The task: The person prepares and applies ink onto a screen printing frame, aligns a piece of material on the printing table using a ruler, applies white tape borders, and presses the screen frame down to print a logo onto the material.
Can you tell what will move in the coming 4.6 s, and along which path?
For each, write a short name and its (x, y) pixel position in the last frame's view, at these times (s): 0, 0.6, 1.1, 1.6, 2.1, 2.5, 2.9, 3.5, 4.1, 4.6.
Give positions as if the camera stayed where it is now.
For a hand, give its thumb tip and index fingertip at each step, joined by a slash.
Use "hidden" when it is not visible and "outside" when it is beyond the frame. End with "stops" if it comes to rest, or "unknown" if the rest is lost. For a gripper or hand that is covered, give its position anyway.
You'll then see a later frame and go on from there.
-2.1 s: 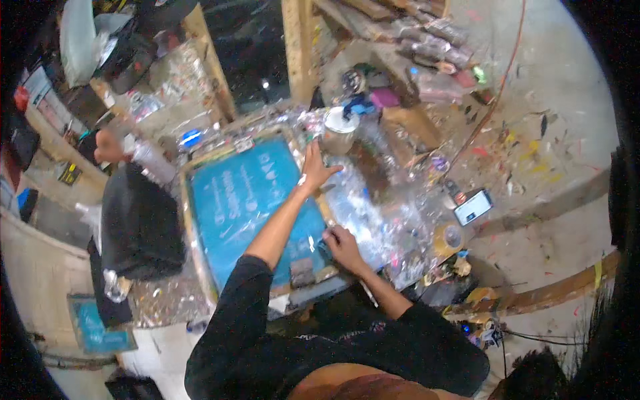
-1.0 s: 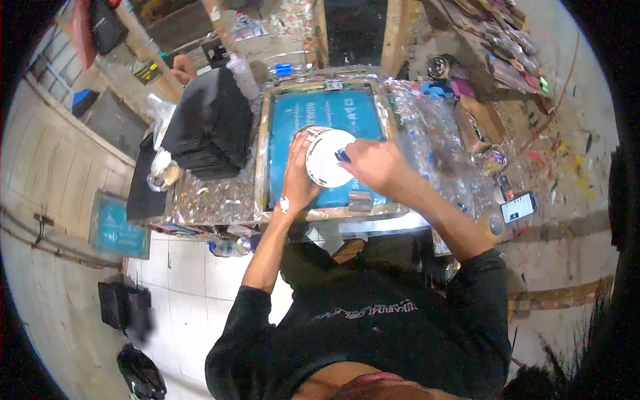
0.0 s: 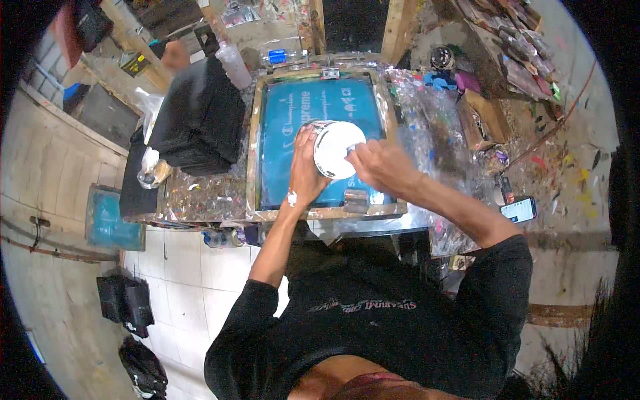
white ink tub: (335, 148) (338, 140) (342, 143) (336, 141) (318, 133) (320, 138) (318, 130) (418, 81) stops
blue-handled ink spoon: (351, 152) (352, 147) (363, 145) (376, 133) (369, 154) (384, 136) (342, 103) (396, 86) (434, 77) (434, 77)
small squeegee: (356, 201) (356, 201) (356, 201) (356, 201) (356, 201) (356, 201) (356, 201) (356, 201) (356, 190) (347, 148)
left hand: (335, 170)/(316, 129) (341, 167)/(318, 124) (340, 167)/(327, 125) (332, 166)/(325, 124) (315, 157)/(316, 118) (316, 156)/(325, 121) (317, 156)/(299, 113) (423, 101)/(400, 66) (311, 224)/(304, 213) (311, 226)/(305, 214)
right hand: (352, 165)/(362, 162) (350, 152)/(360, 145) (354, 149)/(365, 153) (376, 132)/(384, 143) (375, 155)/(384, 159) (390, 136)/(394, 149) (374, 144)/(389, 157) (384, 176)/(385, 178) (361, 195)/(361, 188) (351, 151)/(350, 144)

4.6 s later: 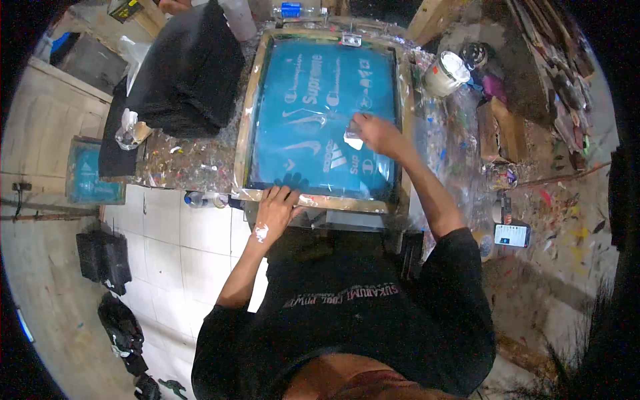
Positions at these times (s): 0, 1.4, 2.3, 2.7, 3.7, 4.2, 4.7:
small squeegee: (354, 130) (360, 134) (358, 184) (506, 173) (495, 198) (399, 103) (343, 37)
wooden printing frame with blue screen: (325, 115) (325, 115) (325, 115) (322, 101) outside outside outside
left hand: (301, 209)/(296, 195) (301, 207)/(295, 192) (291, 205)/(287, 190) (254, 149)/(252, 133) unknown
right hand: (357, 133)/(357, 125) (362, 140)/(358, 132) (354, 193)/(357, 182) (500, 178)/(499, 178) (492, 197)/(494, 201) (406, 112)/(408, 102) (338, 44)/(335, 32)

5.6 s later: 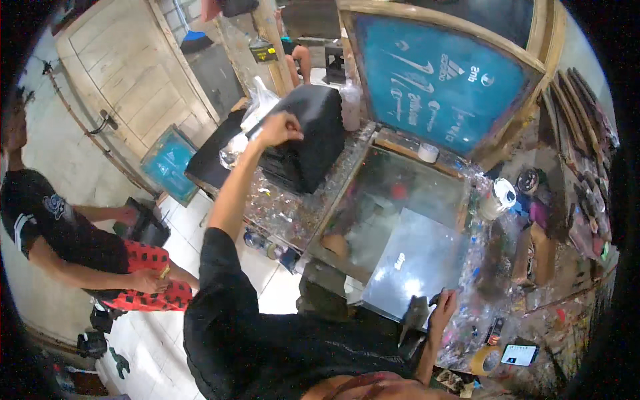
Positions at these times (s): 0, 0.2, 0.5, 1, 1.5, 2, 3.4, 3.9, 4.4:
black fabric piece: (303, 108) (307, 107) (312, 102) (341, 248) (350, 250) (354, 253) (377, 260) (386, 258) (390, 265)
glass plate: (390, 230) (390, 230) (390, 230) (390, 230) (390, 230) (392, 236) (393, 265) (389, 259) (389, 259)
left hand: (303, 131)/(299, 126) (302, 133)/(300, 131) (309, 123)/(308, 119) (351, 287)/(352, 278) (355, 285)/(367, 268) (296, 263)/(298, 265) (359, 297)/(373, 276) stops
right hand: (447, 291)/(441, 299) (428, 283)/(424, 286) (403, 285)/(405, 293) (409, 313)/(408, 320) (410, 338)/(408, 335) (415, 334)/(412, 332) (423, 347)/(422, 348) (499, 294)/(504, 295) (503, 274)/(505, 277)

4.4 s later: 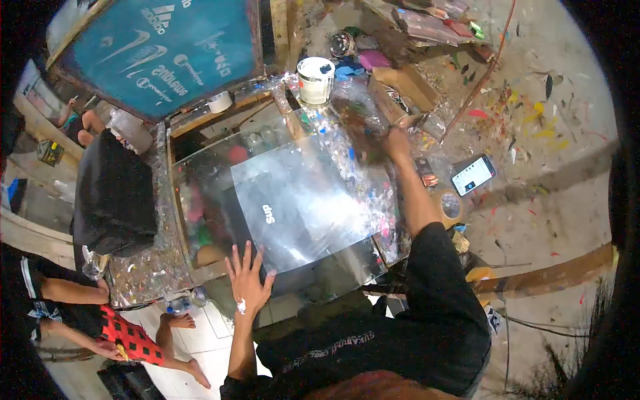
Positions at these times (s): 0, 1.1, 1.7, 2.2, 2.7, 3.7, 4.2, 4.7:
metal ruler: hidden hidden hidden (305, 277) (358, 164) (328, 201) (326, 202) (323, 203)
left hand: (275, 271)/(261, 248) (277, 271)/(265, 248) (276, 272)/(266, 247) (276, 282)/(266, 255) (273, 276)/(264, 248) (271, 285)/(263, 252) (273, 287)/(264, 256) (275, 289)/(264, 258)
right hand: (387, 132)/(391, 133) (368, 110)/(369, 111) (370, 57)/(371, 46) (331, 296)/(318, 300) (383, 179)/(385, 177) (340, 190)/(351, 183) stops

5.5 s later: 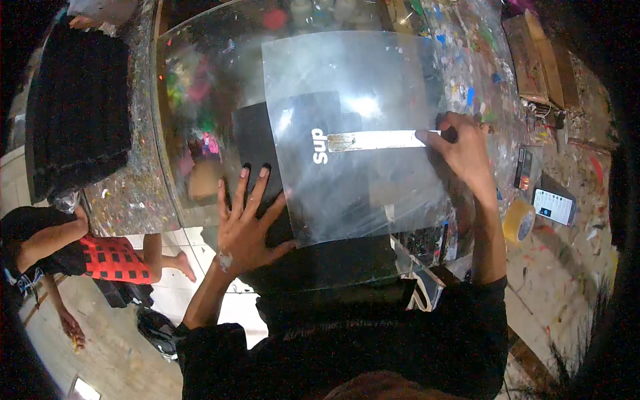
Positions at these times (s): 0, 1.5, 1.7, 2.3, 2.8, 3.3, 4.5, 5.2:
metal ruler: (395, 139) (323, 194) (323, 191) (314, 190) (315, 188) (311, 194) (314, 190) (407, 135)
right hand: (422, 136)/(441, 129) (339, 239)/(333, 219) (328, 229)/(323, 216) (319, 227)/(315, 217) (320, 232)/(305, 226) (313, 251)/(316, 229) (314, 230)/(302, 227) (401, 222)/(393, 208)

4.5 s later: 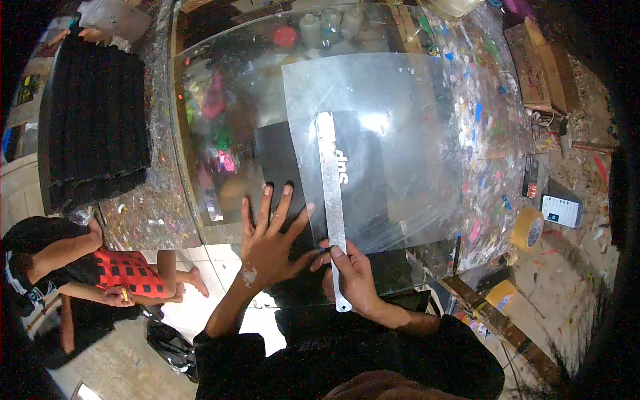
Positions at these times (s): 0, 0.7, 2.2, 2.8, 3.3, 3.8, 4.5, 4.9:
clear plastic sheet with Sup logo: (376, 154) (376, 154) (376, 154) (376, 154) (376, 154) (376, 154) (376, 154) (435, 140)
metal ruler: (333, 208) (421, 154) (418, 152) (490, 139) (491, 157) (490, 155) (495, 154) (487, 112)
right hand: (334, 247)/(322, 243) (418, 236)/(410, 224) (442, 145)/(455, 141) (506, 165)/(499, 170) (500, 214)/(490, 216) (497, 208)/(487, 211) (490, 204)/(484, 200) (476, 146)/(475, 139)

